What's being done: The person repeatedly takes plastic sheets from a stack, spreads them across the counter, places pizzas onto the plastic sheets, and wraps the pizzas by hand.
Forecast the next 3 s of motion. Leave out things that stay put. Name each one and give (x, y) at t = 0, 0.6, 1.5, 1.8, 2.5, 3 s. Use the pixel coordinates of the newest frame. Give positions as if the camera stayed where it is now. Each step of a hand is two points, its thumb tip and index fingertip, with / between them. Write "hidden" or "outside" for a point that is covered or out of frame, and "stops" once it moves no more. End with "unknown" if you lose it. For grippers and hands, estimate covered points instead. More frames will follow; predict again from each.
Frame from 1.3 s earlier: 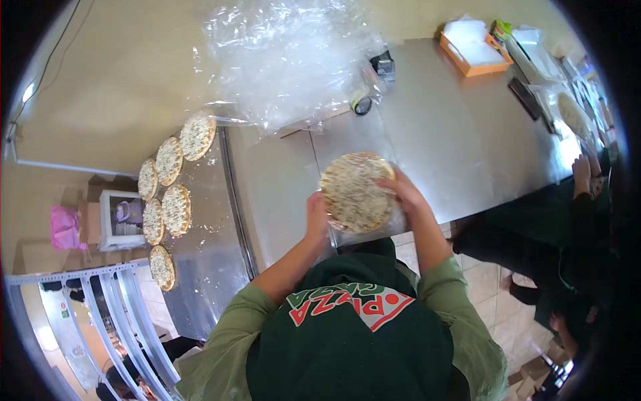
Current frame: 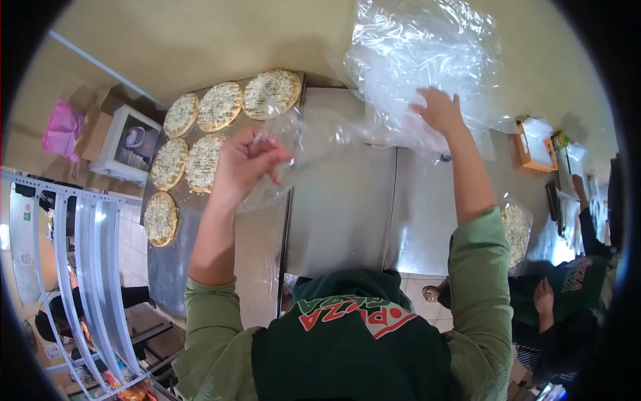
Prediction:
clear plastic sheet: (298, 150) (363, 218) (341, 225) (352, 225) (385, 239) (402, 241)
left hand: (279, 150)/(278, 144) (391, 225)/(374, 219) (355, 233)/(350, 231) (328, 217)/(330, 220) (309, 202)/(314, 218) (352, 224)/(350, 213)
right hand: (412, 107)/(418, 92) (404, 210)/(397, 211) (369, 223)/(373, 227) (375, 226)/(380, 225) (452, 220)/(448, 219) (479, 222)/(485, 215)

